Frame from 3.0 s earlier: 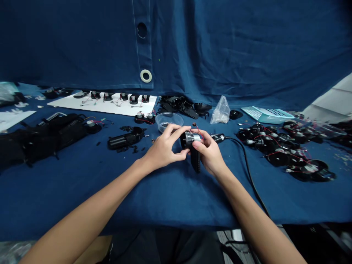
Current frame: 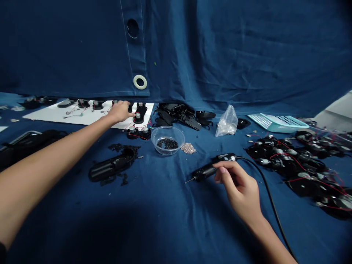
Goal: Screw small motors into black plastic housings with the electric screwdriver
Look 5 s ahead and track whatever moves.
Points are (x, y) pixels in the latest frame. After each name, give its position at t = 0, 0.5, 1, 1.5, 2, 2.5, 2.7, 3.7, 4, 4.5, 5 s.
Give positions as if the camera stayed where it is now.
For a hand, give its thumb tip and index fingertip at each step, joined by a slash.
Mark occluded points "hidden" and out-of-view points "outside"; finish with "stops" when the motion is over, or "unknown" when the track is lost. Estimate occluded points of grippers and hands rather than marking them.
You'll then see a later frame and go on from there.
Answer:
left hand: (137, 116)/(129, 107) (142, 117)/(140, 113) (132, 119)/(130, 116) (131, 133)/(130, 130) (129, 135)/(130, 134) (127, 133)/(129, 131) (127, 134)/(129, 133) (130, 137)/(130, 135) (123, 133)/(125, 132) (118, 115)/(122, 114) (121, 119)/(118, 120)
right hand: (220, 169)/(215, 167) (217, 168)/(213, 168) (217, 170)/(212, 169) (214, 169)/(209, 168) (214, 169)/(208, 168) (213, 169)/(208, 169) (213, 170)/(208, 169) (213, 170)/(207, 169) (212, 171)/(207, 170) (211, 169)/(206, 170) (207, 170)/(204, 171)

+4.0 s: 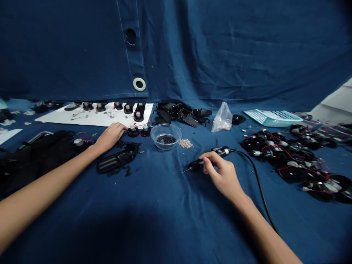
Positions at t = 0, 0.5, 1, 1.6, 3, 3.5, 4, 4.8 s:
left hand: (125, 131)/(127, 130) (120, 116)/(123, 114) (123, 119)/(120, 120) (140, 113)/(135, 108) (151, 194)/(151, 196) stops
right hand: (204, 159)/(200, 160) (203, 159)/(199, 160) (200, 159)/(198, 161) (201, 159)/(197, 161) (335, 165)/outside unknown

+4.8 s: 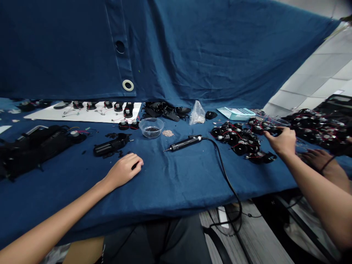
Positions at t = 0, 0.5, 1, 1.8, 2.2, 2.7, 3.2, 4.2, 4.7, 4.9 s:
small motor on round black mount with red wires: (275, 131) (285, 126) (245, 126) (171, 169) (155, 171) (158, 166) (158, 160) (157, 160) (153, 163) (153, 163)
oval black plastic housing: hidden hidden hidden hidden hidden hidden hidden (168, 115) (156, 176) (135, 184)
left hand: (141, 163)/(141, 166) (141, 163)/(141, 166) (141, 163)/(141, 166) (167, 173)/(172, 157) (155, 175)/(158, 165) (159, 167)/(159, 161) (161, 166)/(156, 159) (155, 173)/(156, 163) (158, 186)/(153, 165) (142, 181)/(140, 171)
right hand: (265, 131)/(278, 128) (274, 125)/(289, 121) (249, 125)/(251, 121) (175, 158)/(163, 165) (176, 164)/(165, 175) (169, 141)/(167, 144) (139, 146)/(138, 147) (173, 116)/(176, 115) (159, 192)/(156, 171) (156, 197)/(150, 175)

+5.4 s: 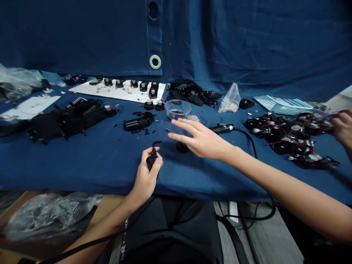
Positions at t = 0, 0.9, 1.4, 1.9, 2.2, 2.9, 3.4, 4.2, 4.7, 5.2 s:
small motor on round black mount with red wires: (182, 147) (190, 143) (198, 148) (190, 142) stops
oval black plastic housing: (152, 158) (157, 160) (167, 151) (178, 125) (177, 132) (175, 141) (181, 143) stops
left hand: (159, 157)/(157, 150) (163, 162)/(162, 153) (175, 154)/(172, 144) (187, 130)/(182, 116) (183, 138)/(178, 120) (178, 148)/(179, 138) (182, 150)/(182, 142) (180, 148)/(185, 143) stops
right hand: (187, 144)/(171, 141) (193, 144)/(192, 140) (199, 148)/(201, 145) (198, 147)/(195, 138) (200, 153)/(197, 131) (191, 142)/(190, 138) (191, 144)/(189, 139) stops

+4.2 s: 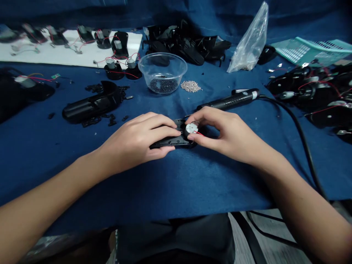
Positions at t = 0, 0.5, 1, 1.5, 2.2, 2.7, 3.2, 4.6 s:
small motor on round black mount with red wires: (191, 131) (191, 131) (191, 131) (191, 131) (189, 131) (189, 133) hidden (165, 146)
oval black plastic housing: (174, 137) (174, 136) (174, 136) (175, 135) (175, 135) (181, 136) (188, 153) (187, 145)
black corded electric screwdriver: (228, 102) (228, 102) (228, 102) (228, 102) (228, 102) (233, 102) hidden (260, 96)
left hand: (172, 146)/(181, 135) (172, 146)/(182, 135) (173, 146)/(183, 137) (172, 147)/(182, 137) (173, 149)/(180, 137) (202, 141)/(209, 119) (178, 140)/(159, 128) (170, 172)/(181, 137)
right hand: (191, 137)/(187, 126) (190, 137)/(186, 127) (190, 137)/(186, 127) (186, 154)/(180, 119) (183, 154)/(179, 122) (234, 87)/(229, 109) unknown

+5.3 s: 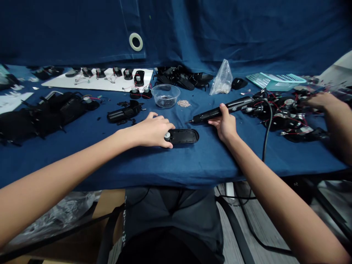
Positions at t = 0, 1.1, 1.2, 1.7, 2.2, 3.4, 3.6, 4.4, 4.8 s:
small motor on round black mount with red wires: (167, 137) (166, 136) (166, 136) (166, 136) (166, 136) (166, 136) (166, 136) (166, 136) (178, 128)
oval black plastic housing: (180, 137) (179, 136) (179, 136) (179, 136) (179, 136) (179, 136) (179, 136) (179, 136) (189, 127)
black corded electric screwdriver: (223, 111) (226, 89) (221, 94) (217, 98) (210, 99) (202, 105) (198, 106) (222, 94) (246, 44)
left hand: (172, 146)/(173, 131) (166, 105)/(166, 102) (167, 106)/(166, 104) (177, 84)/(175, 92) (179, 108)/(178, 109) (180, 109)/(175, 112) (180, 112)/(175, 112) (176, 143)/(176, 121) (182, 137)/(184, 122)
right hand: (222, 103)/(215, 112) (232, 74)/(224, 82) (224, 82)/(219, 91) (218, 86)/(214, 95) (211, 88)/(208, 98) (203, 94)/(200, 103) (199, 95)/(197, 104) (230, 77)/(221, 89) (238, 41)/(232, 49)

